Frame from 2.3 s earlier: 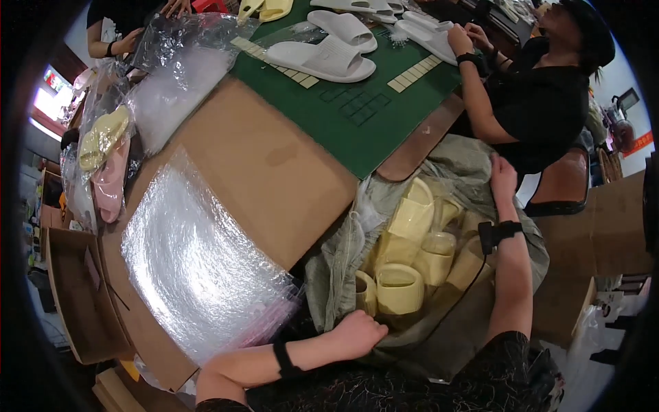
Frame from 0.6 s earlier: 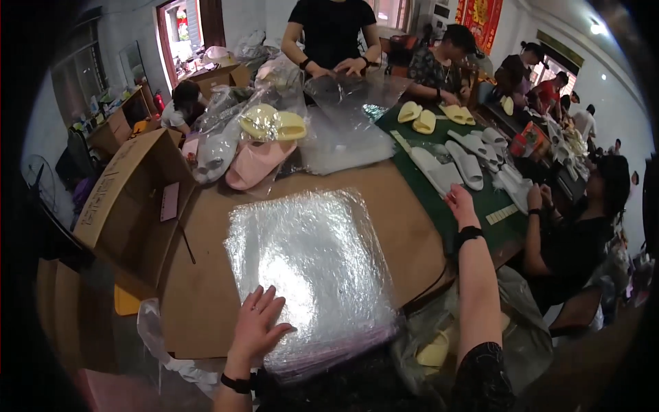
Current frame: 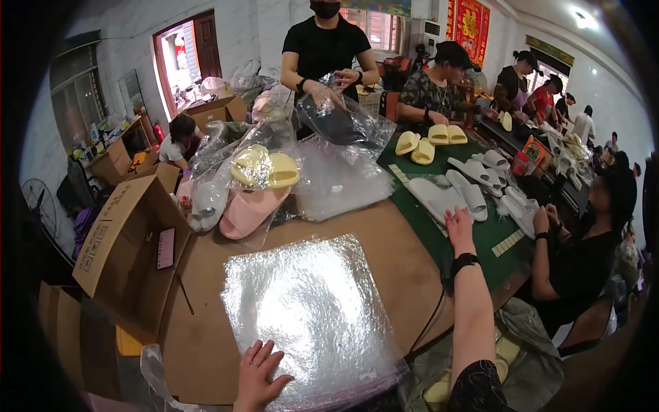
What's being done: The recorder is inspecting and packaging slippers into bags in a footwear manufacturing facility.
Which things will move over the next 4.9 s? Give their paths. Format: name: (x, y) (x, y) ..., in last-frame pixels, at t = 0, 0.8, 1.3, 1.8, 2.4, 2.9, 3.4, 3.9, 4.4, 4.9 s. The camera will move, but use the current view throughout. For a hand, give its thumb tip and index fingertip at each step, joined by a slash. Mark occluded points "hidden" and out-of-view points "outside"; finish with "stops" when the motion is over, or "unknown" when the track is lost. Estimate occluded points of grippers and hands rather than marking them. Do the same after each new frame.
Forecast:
pair of light gray slippers: (449, 197) (344, 287) (320, 291) (322, 287) (340, 312) stops
left hand: (292, 379)/(281, 357) (292, 368)/(282, 347) (290, 365)/(279, 343) (293, 365)/(282, 342) (293, 362)/(282, 341) (292, 362)/(282, 340) (278, 356)/(277, 346) stops
right hand: (457, 207)/(456, 204) (390, 255)/(381, 245) (353, 283)/(361, 266) (303, 304)/(335, 284) (330, 330)/(346, 321) stops

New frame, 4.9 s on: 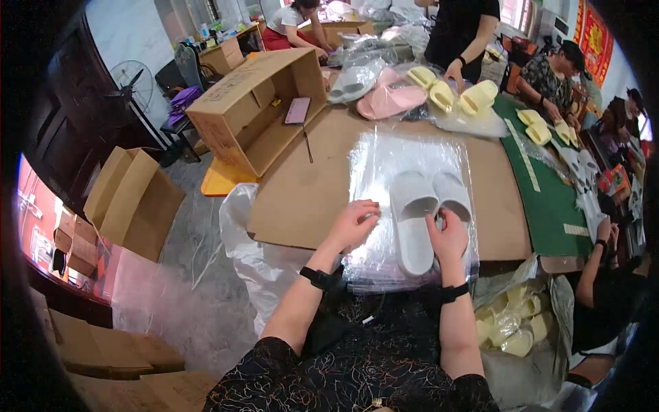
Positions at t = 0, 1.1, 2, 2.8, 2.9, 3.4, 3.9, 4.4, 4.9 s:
pair of light gray slippers: (428, 218) (498, 253) (492, 253) (431, 266) (440, 264) (435, 272) (436, 266) (429, 193) (425, 208)
clear plastic bag: (410, 208) (412, 207) (408, 206) (405, 206) (405, 205) (409, 208) (412, 212) (425, 204) (415, 216)
left hand: (375, 219)/(378, 213) (406, 249)/(411, 227) (405, 235)/(404, 224) (401, 208)/(406, 210) (402, 211)/(407, 211) (413, 231)/(419, 222) (421, 242)/(431, 232) (427, 277)/(447, 265) (388, 229)/(385, 197)
right hand: (429, 217)/(441, 214) (507, 264)/(507, 261) (501, 264)/(502, 266) (443, 279)/(453, 278) (449, 277)/(458, 278) (442, 276)/(452, 277) (436, 268)/(443, 268) (435, 204)/(438, 196) (446, 283)/(443, 279)

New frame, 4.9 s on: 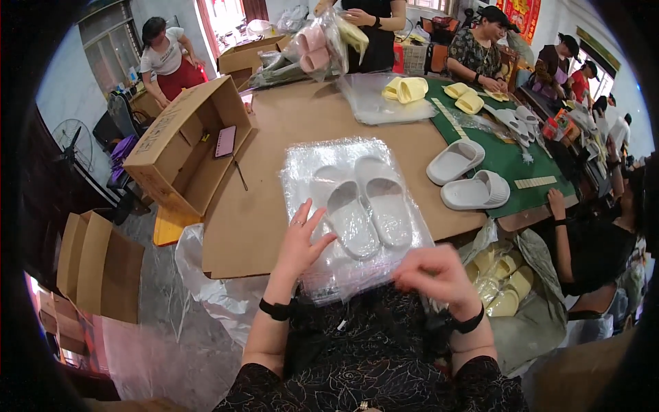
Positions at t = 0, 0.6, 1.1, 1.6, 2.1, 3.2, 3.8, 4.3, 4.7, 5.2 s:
pair of light gray slippers: (366, 208) (363, 204) (389, 215) (538, 252) (488, 294) (502, 289) stops
pair of light gray slippers: (465, 177) (465, 177) (465, 177) (465, 177) (465, 177) (450, 190) (450, 195) (454, 227) (439, 238) (408, 260)
clear plastic bag: (358, 218) (356, 216) (390, 220) (538, 252) (487, 296) (502, 291) stops
left hand: (335, 237)/(324, 208) (331, 246)/(322, 211) (335, 243)/(318, 213) (331, 244)/(319, 218) (329, 245)/(318, 219) (335, 244)/(321, 221) (344, 251)/(315, 217) (343, 257)/(335, 225) (347, 252)/(342, 225) (344, 243)/(343, 227)
right hand: (399, 277)/(395, 273) (368, 213)/(380, 208) (386, 208)/(394, 212) (547, 252)/(548, 258) (491, 272)/(498, 275) (454, 196)/(460, 193) (458, 197)/(463, 200) (466, 233)/(468, 219) (452, 240)/(455, 226) (428, 263)/(430, 251)

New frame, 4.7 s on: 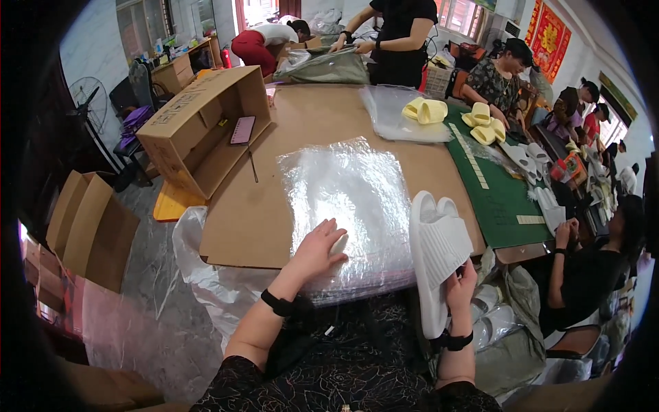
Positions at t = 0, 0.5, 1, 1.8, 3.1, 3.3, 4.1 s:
pair of light gray slippers: (439, 257) (407, 275) (391, 283) (357, 204) (355, 212) stops
left hand: (345, 258)/(344, 231) (343, 249)/(344, 233) (345, 235)/(352, 227) (362, 268)/(381, 255) (325, 247)/(320, 219) stops
right hand: (449, 262)/(453, 249) (423, 281)/(427, 269) (402, 288)/(414, 287) (363, 211)/(371, 214) (362, 235)/(368, 230) stops

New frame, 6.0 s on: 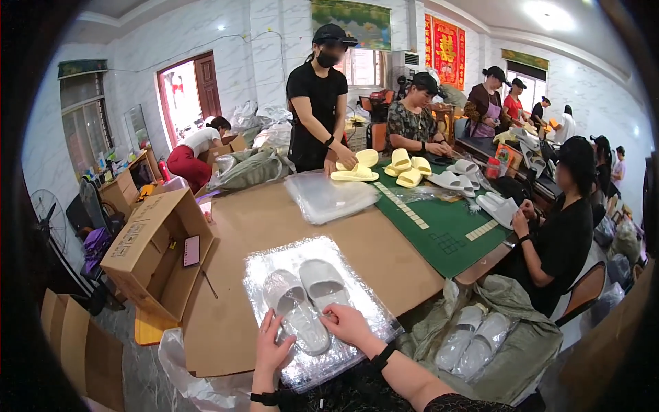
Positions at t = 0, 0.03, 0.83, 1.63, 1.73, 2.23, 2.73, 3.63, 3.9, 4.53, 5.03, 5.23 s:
pair of light gray slippers: (309, 301) (309, 301) (309, 301) (309, 301) (309, 301) (309, 301) (307, 301) (475, 334) (468, 326) stops
pair of light gray slippers: (498, 208) (498, 208) (498, 208) (498, 208) (498, 208) (498, 208) (498, 208) (498, 208) (498, 208) (498, 208) (420, 244) (427, 241)
clear plastic bag: (315, 308) (315, 308) (315, 308) (315, 308) (315, 308) (315, 308) (312, 310) (477, 334) (468, 328) stops
right hand: (322, 319)/(327, 314) (323, 319)/(328, 314) (326, 319)/(330, 314) (321, 321)/(325, 316) (321, 320)/(326, 315) (326, 307)/(331, 302) (304, 294)/(314, 292) (499, 327)/(503, 326) (445, 338)/(449, 339) (434, 282)/(441, 282) (410, 235)/(438, 239) (426, 238)/(438, 238)

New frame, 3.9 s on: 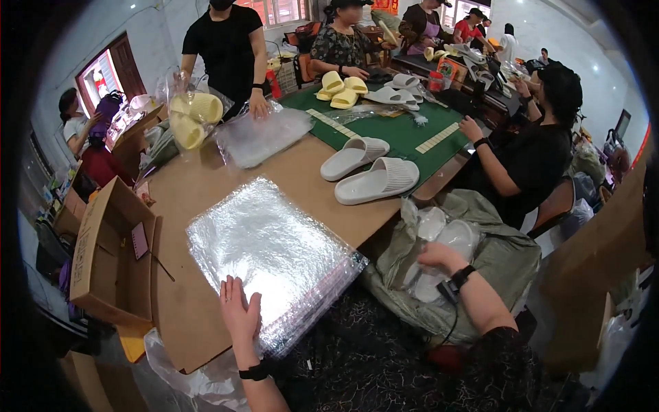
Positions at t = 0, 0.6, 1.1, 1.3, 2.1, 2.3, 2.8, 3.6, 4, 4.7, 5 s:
pair of light gray slippers: (368, 171) (368, 171) (374, 162) (381, 158) (357, 192) (353, 188) (315, 256) (341, 235) stops
left hand: (256, 297)/(237, 281) (261, 293)/(242, 277) (263, 296)/(242, 281) (266, 293)/(246, 279) (266, 291)/(245, 277) (266, 289)/(246, 276) (269, 291)/(247, 276) (284, 303)/(272, 279) (291, 302)/(274, 280) stops
right hand: (420, 260)/(424, 260) (395, 201)/(402, 200) (359, 155)/(390, 155) (378, 155)/(391, 153) (358, 188)/(366, 184) (358, 184)/(367, 183) (322, 252)/(327, 243) (336, 234)/(344, 225) stops

